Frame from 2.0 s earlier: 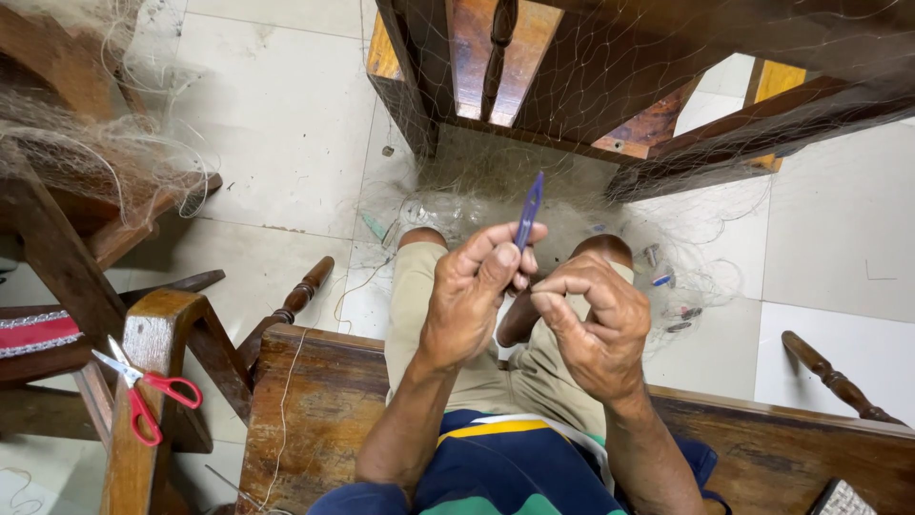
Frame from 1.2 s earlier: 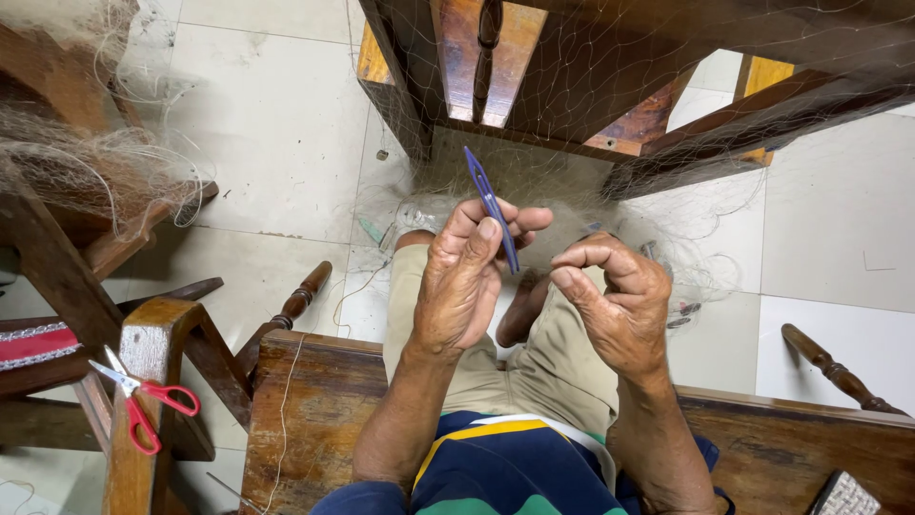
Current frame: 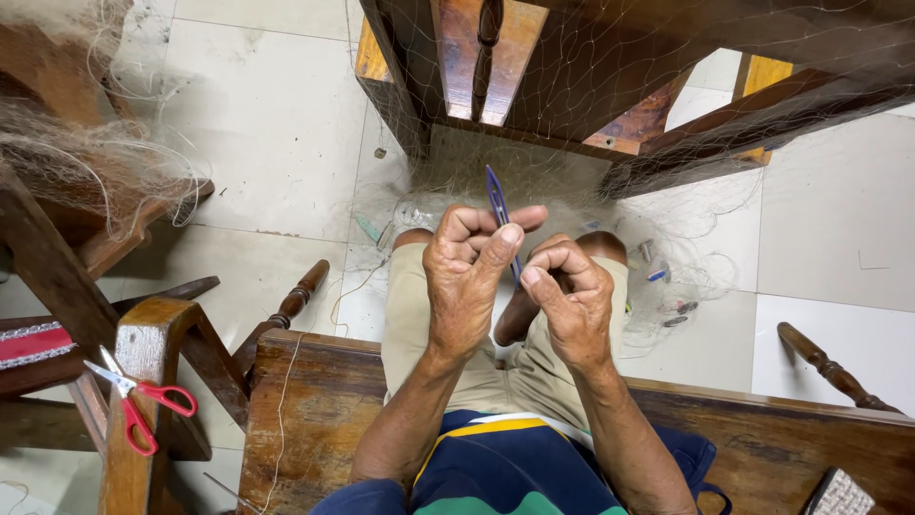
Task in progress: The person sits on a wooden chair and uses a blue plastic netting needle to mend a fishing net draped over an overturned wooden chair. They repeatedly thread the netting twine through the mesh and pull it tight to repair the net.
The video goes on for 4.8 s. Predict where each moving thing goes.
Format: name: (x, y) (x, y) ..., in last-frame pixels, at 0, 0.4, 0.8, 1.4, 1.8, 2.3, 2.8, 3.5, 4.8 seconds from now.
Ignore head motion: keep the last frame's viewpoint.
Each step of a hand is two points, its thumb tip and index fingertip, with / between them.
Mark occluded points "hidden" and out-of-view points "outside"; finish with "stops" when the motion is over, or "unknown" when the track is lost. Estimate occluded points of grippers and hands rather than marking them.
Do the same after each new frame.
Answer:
blue plastic netting needle: (503, 223) (498, 218) (506, 213) (528, 223) (524, 235) (528, 239) (535, 237) (549, 246) (570, 234)
thin netting twine: (525, 266) (516, 272) (524, 261) (532, 260) (522, 264) (526, 258) (529, 252) (529, 263) (504, 293)
left hand: (519, 229)/(506, 229) (508, 217)/(499, 221) (516, 220)/(509, 211) (524, 248)/(518, 238) (516, 245)/(514, 250) (524, 253)/(521, 262) (520, 249)/(521, 255) (513, 254)/(516, 261) (460, 317)/(459, 315)
right hand: (527, 269)/(527, 277) (513, 274)/(524, 260) (526, 268)/(534, 256) (540, 269)/(544, 257) (527, 273)/(535, 253) (535, 257)/(533, 243) (546, 243)/(532, 245) (561, 251)/(538, 262) (579, 251)/(557, 255)

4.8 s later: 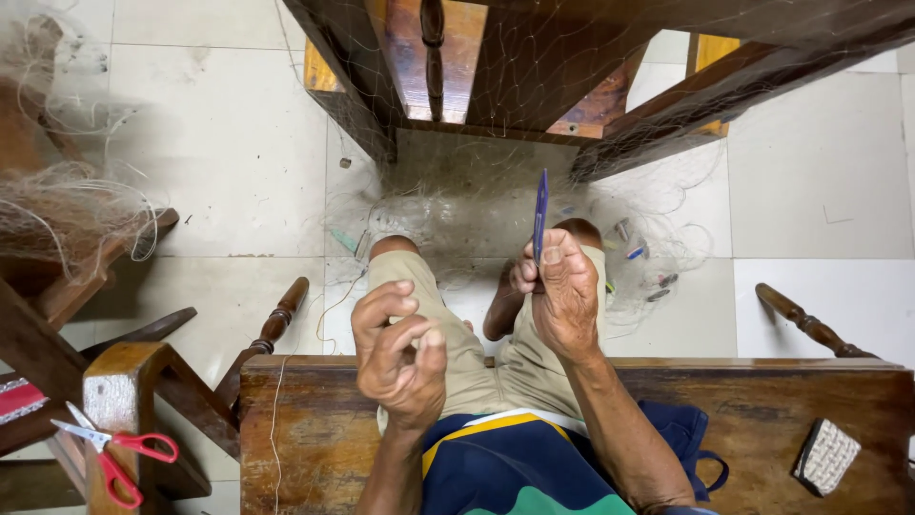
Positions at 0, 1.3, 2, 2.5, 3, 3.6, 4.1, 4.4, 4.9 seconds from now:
blue plastic netting needle: (539, 229) (494, 264) (493, 259) (539, 199) (563, 145) (569, 90) (634, 81) (505, 204) (426, 308)
thin netting twine: (479, 298) (397, 315) (412, 358) (390, 315) (457, 282) (467, 259) (485, 257) (471, 276) (440, 316)
left hand: (436, 328)/(435, 326) (276, 378)/(273, 374) (286, 466)/(286, 452) (235, 399)/(241, 397) (380, 344)/(383, 345) (374, 355)/(378, 359) (363, 358)/(367, 363) (324, 363)/(312, 331) (419, 314)/(449, 299)
right hand: (549, 246)/(529, 251) (505, 277)/(497, 268) (499, 268)/(492, 262) (535, 213)/(539, 203) (562, 162)/(556, 153) (571, 119)/(565, 115) (644, 114)/(636, 94) (524, 228)/(515, 212) (444, 319)/(423, 295)

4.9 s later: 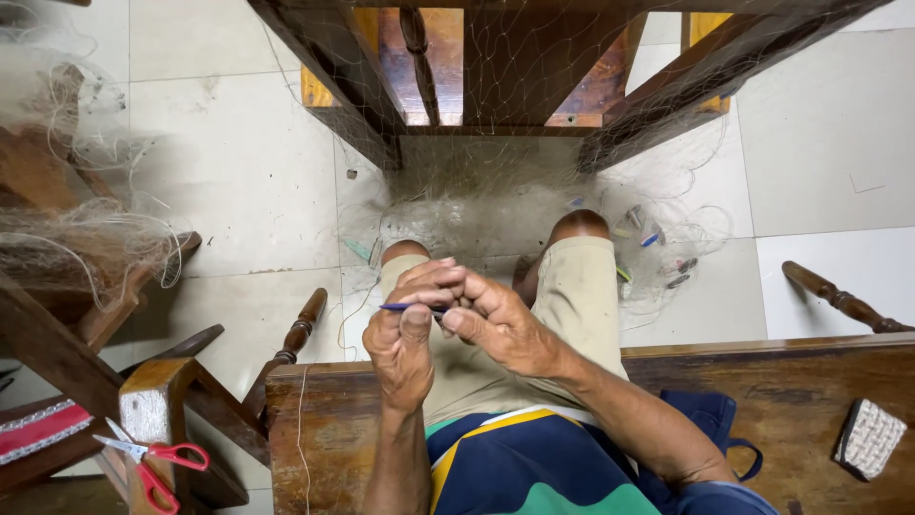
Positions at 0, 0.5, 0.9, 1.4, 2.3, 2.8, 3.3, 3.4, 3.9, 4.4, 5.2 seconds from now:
blue plastic netting needle: (426, 308) (313, 276) (286, 266) (446, 240) (464, 199) (442, 190) (380, 179) (373, 180) (263, 174) (193, 211) (140, 243)
thin netting twine: (440, 315) (446, 301) (435, 276) (504, 240) (521, 216) (511, 222) (480, 219) (476, 219) (430, 215) (402, 231) (382, 247)
left hand: (417, 313)/(448, 297) (299, 274)/(338, 275) (288, 261)/(317, 260) (462, 241)/(465, 214) (492, 192)/(495, 198) (470, 177)/(477, 180) (413, 160)/(414, 170) (406, 159)/(406, 170) (296, 157)/(300, 168) (225, 187)/(230, 209) (163, 220)/(175, 235)
right hand: (446, 317)/(425, 295) (496, 307)/(490, 309) (529, 269)/(528, 275) (533, 238)/(533, 245) (544, 226)/(542, 235) (555, 244)/(547, 257) (551, 257)/(546, 269) (551, 257)/(546, 269) (565, 261)/(557, 271) (564, 260)/(556, 266) (567, 258)/(557, 260)

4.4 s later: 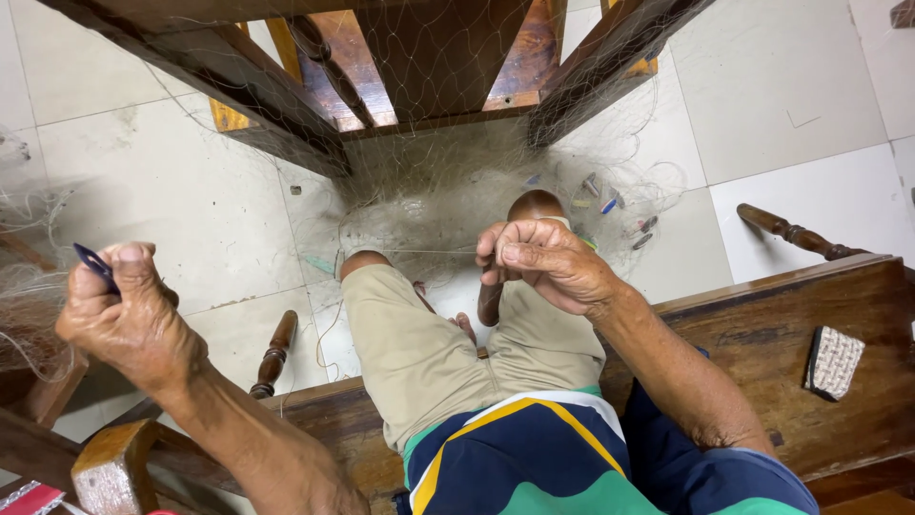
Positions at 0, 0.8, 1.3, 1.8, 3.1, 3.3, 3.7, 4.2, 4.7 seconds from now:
blue plastic netting needle: (99, 269) (53, 311) (53, 326) (73, 330) (399, 246) (377, 236) (367, 241) (369, 244) (382, 217)
thin netting twine: (336, 252) (321, 269) (317, 272) (318, 280) (437, 232) (429, 210) (407, 211) (409, 213) (412, 192)
left hand: (131, 237)/(143, 259) (75, 281)/(95, 293) (72, 296)/(95, 311) (94, 300)/(109, 329) (415, 235)/(421, 234) (395, 220)/(398, 224) (384, 221)/(388, 226) (385, 225)/(388, 229) (395, 202)/(398, 206)
right hand: (509, 253)/(503, 260) (512, 250)/(504, 253) (517, 245)/(509, 249) (517, 245)/(514, 250) (453, 223)/(457, 227) (454, 194)/(456, 197) (439, 179)/(434, 156) (428, 170)/(421, 149) (431, 189)/(419, 175)

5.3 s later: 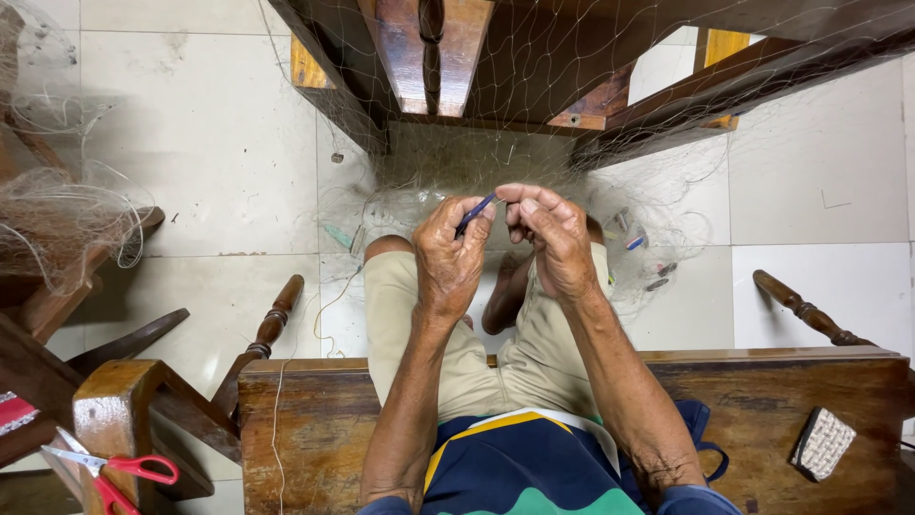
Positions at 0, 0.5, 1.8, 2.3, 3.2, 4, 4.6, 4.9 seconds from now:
blue plastic netting needle: (472, 216) (475, 216) (475, 225) (487, 212) (496, 232) (501, 239) (539, 235) (583, 261)
thin netting twine: (502, 203) (506, 205) (517, 220) (530, 218) (531, 234) (531, 234) (541, 226) (542, 236)
left hand: (486, 206)/(488, 210) (489, 206)/(491, 210) (463, 232)/(473, 225) (488, 215)/(495, 220) (493, 232)/(490, 236) (497, 239)/(508, 231) (538, 242)/(547, 220) (579, 263)/(580, 257)
right hand: (524, 205)/(502, 191) (516, 200)/(501, 196) (536, 211)/(527, 216) (544, 210)/(534, 213) (543, 221)/(529, 229) (534, 225)/(521, 233) (529, 227)/(524, 237) (536, 253)/(516, 244)

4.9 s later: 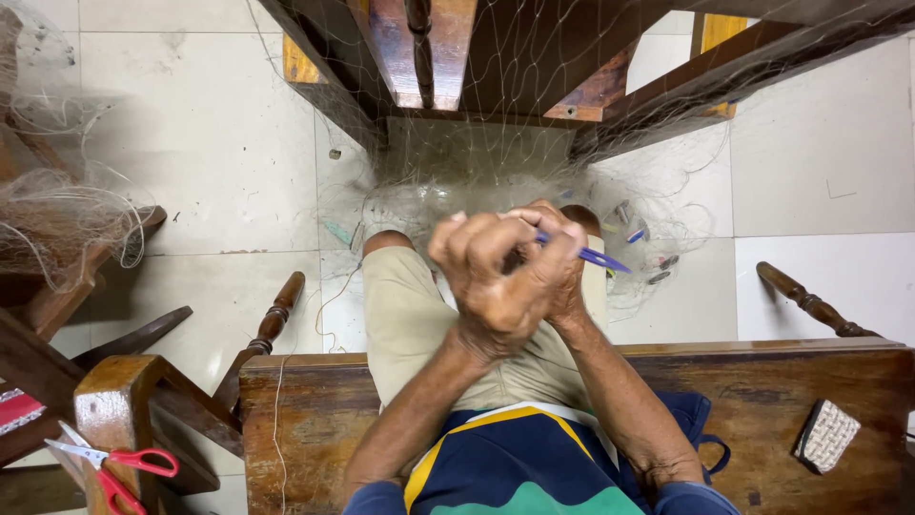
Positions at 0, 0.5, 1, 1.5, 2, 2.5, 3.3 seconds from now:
blue plastic netting needle: (575, 249) (705, 489) (546, 355) (475, 257) (491, 286) (475, 318) (437, 395)
translucent fishing net: (503, 137) (491, 135) (484, 136) (484, 137) (496, 131) (497, 131) (508, 130)
thin netting twine: (535, 226) (645, 349) (521, 278) (500, 239) (504, 248) (511, 291) (482, 279)
left hand: (570, 251)/(571, 245) (754, 511)/(783, 489) (547, 349)/(556, 341) (477, 258)/(481, 248) (492, 285)/(489, 263) (534, 374)/(531, 376) (450, 370)/(448, 380)
right hand: (530, 243)/(511, 236) (525, 213)/(513, 217) (527, 211)/(516, 216) (519, 210)/(510, 214) stops

